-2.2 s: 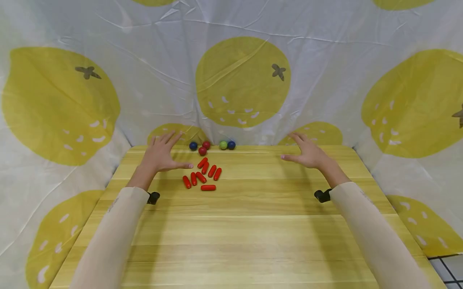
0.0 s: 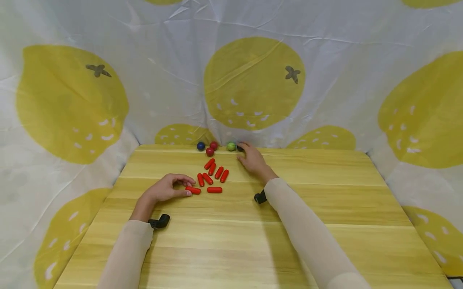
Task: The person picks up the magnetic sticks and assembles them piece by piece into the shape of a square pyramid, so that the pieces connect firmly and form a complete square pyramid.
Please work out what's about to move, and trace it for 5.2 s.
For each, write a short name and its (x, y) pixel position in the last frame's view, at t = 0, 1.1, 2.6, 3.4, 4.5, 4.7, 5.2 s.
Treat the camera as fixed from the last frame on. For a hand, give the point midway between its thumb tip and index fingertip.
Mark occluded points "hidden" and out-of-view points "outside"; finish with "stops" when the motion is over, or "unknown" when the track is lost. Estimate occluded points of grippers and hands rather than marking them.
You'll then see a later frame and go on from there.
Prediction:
blue magnetic ball: (240, 148) (252, 158) (260, 183) (260, 188) (263, 186) stops
red magnetic stick: (193, 190) (193, 185) (246, 184) (248, 188) (250, 187) stops
left hand: (188, 190) (187, 186) (240, 186) (241, 189) (207, 150) stops
right hand: (233, 150) (246, 157) (253, 184) (248, 189) (251, 188) stops

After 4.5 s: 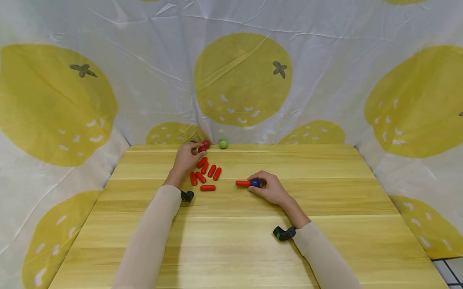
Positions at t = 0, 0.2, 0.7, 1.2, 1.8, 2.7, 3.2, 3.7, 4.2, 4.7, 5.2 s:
blue magnetic ball: (255, 183) (256, 183) (256, 182) (257, 181) (257, 181) (259, 186) (260, 185) (261, 185) (265, 193) (268, 202) (268, 203)
red magnetic stick: (243, 184) (243, 184) (244, 182) (244, 182) (245, 181) (248, 184) (250, 183) (251, 184) (255, 186) (263, 195) (263, 195)
red magnetic ball: (202, 149) (202, 149) (202, 150) (214, 170) (233, 182) (236, 183) (238, 183) (239, 182) (249, 181) (256, 181) (257, 181)
blue magnetic ball: (193, 143) (193, 143) (193, 143) (193, 143) (193, 143) (193, 143) (194, 145) (190, 151) (191, 157) (203, 166) (192, 164)
left hand: (199, 149) (199, 149) (200, 150) (212, 170) (230, 184) (218, 169) (191, 146) (189, 151) (189, 156) (199, 165) (188, 162)

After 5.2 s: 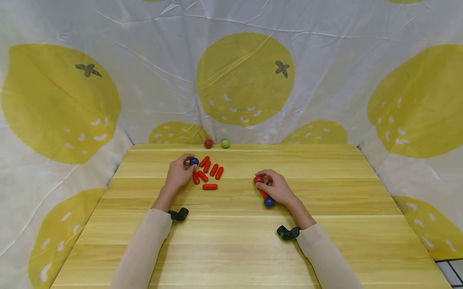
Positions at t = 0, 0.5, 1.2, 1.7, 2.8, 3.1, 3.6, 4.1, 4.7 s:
blue magnetic ball: (269, 202) (270, 202) (264, 205) (260, 207) (263, 208) (262, 209) (262, 209) (262, 209) (266, 207)
blue magnetic ball: (194, 162) (198, 153) (198, 153) (198, 153) (198, 153) (198, 153) (194, 153) (189, 154) (222, 177)
red magnetic stick: (210, 187) (210, 187) (229, 185) (243, 184) (248, 181) stops
left hand: (190, 161) (204, 177) (226, 187) (239, 185) (216, 163) (201, 151) (199, 147) (194, 155) (224, 177)

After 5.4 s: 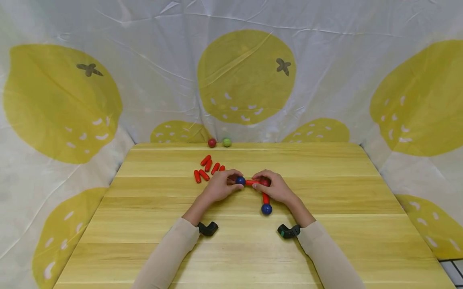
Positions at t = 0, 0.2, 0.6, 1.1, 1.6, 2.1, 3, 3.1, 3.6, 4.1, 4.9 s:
blue magnetic ball: (266, 210) (264, 215) (259, 215) (251, 211) (249, 211) (241, 206) (239, 207) (237, 206) stops
red magnetic stick: (265, 198) (265, 202) (266, 204) (263, 205) (261, 206) (254, 204) (252, 206) stops
red magnetic ball: (264, 183) (266, 186) (269, 191) (273, 198) (273, 200) (268, 201) (265, 203) stops
blue magnetic ball: (240, 181) (242, 183) (251, 180) (259, 178) stops
red magnetic stick: (252, 183) (251, 186) (258, 184) (267, 191) (268, 192) (265, 191) (263, 192) stops
red magnetic stick: (197, 177) (197, 177) (197, 177) (196, 176) (192, 175) (198, 174) (245, 179) stops
left hand: (239, 182) (240, 183) (232, 181) (203, 177) (190, 177) (194, 176) (240, 179) (241, 179) (242, 179) (241, 179) (212, 147)
right hand: (248, 182) (246, 183) (249, 179) (255, 176) (256, 177) (256, 177) (254, 178) (254, 178) (250, 178) (246, 181) (247, 182)

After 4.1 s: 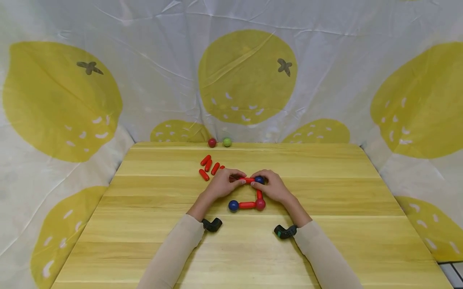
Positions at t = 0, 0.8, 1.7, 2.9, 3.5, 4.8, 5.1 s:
red magnetic ball: (212, 142) (212, 142) (209, 145) (227, 177) (236, 182) stops
left hand: (241, 179) (212, 147) (205, 147) (225, 179) (234, 183) (199, 173) (193, 174)

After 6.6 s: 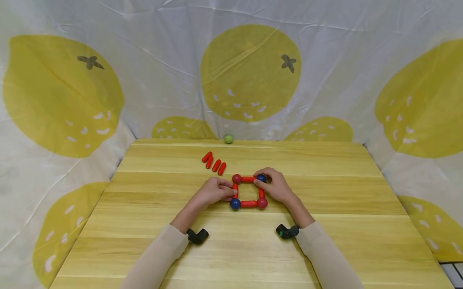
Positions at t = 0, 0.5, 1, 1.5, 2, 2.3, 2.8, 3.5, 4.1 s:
blue magnetic ball: (235, 204) (233, 202) (234, 200) (235, 200) (236, 198) (236, 195) (236, 192) (237, 191) (240, 193)
red magnetic stick: (249, 204) (247, 202) (247, 201) (248, 200) (249, 198) (249, 195) (249, 192) (250, 190) (253, 189)
red magnetic ball: (262, 204) (260, 203) (260, 201) (261, 200) (262, 197) (262, 195) (263, 191) (262, 190) (265, 185)
blue magnetic ball: (261, 178) (260, 178) (259, 177) (259, 177) (259, 175) (260, 174) (260, 170) (259, 168) (256, 166)
red magnetic stick: (261, 193) (260, 192) (260, 190) (260, 188) (261, 186) (261, 183) (261, 180) (261, 179) (260, 176)
red magnetic stick: (248, 180) (247, 179) (247, 177) (247, 178) (247, 175) (249, 173) (249, 171) (248, 169) (245, 168)
red magnetic ball: (237, 179) (236, 178) (235, 177) (235, 177) (236, 176) (237, 173) stops
red magnetic stick: (235, 191) (235, 190) (235, 188) (235, 188) (236, 186) (237, 183) (237, 181) (237, 176) hidden
red magnetic stick: (221, 169) (221, 169) (221, 169) (221, 169) (221, 169) (223, 169) (224, 170) (236, 183) (240, 185)
left hand: (231, 191) (230, 188) (230, 187) (227, 183) (217, 167) (220, 171) (220, 171) (231, 184) (231, 183)
right hand: (249, 180) (248, 179) (250, 179) (252, 190) (252, 187) (253, 184) (252, 182) (252, 180) (256, 182)

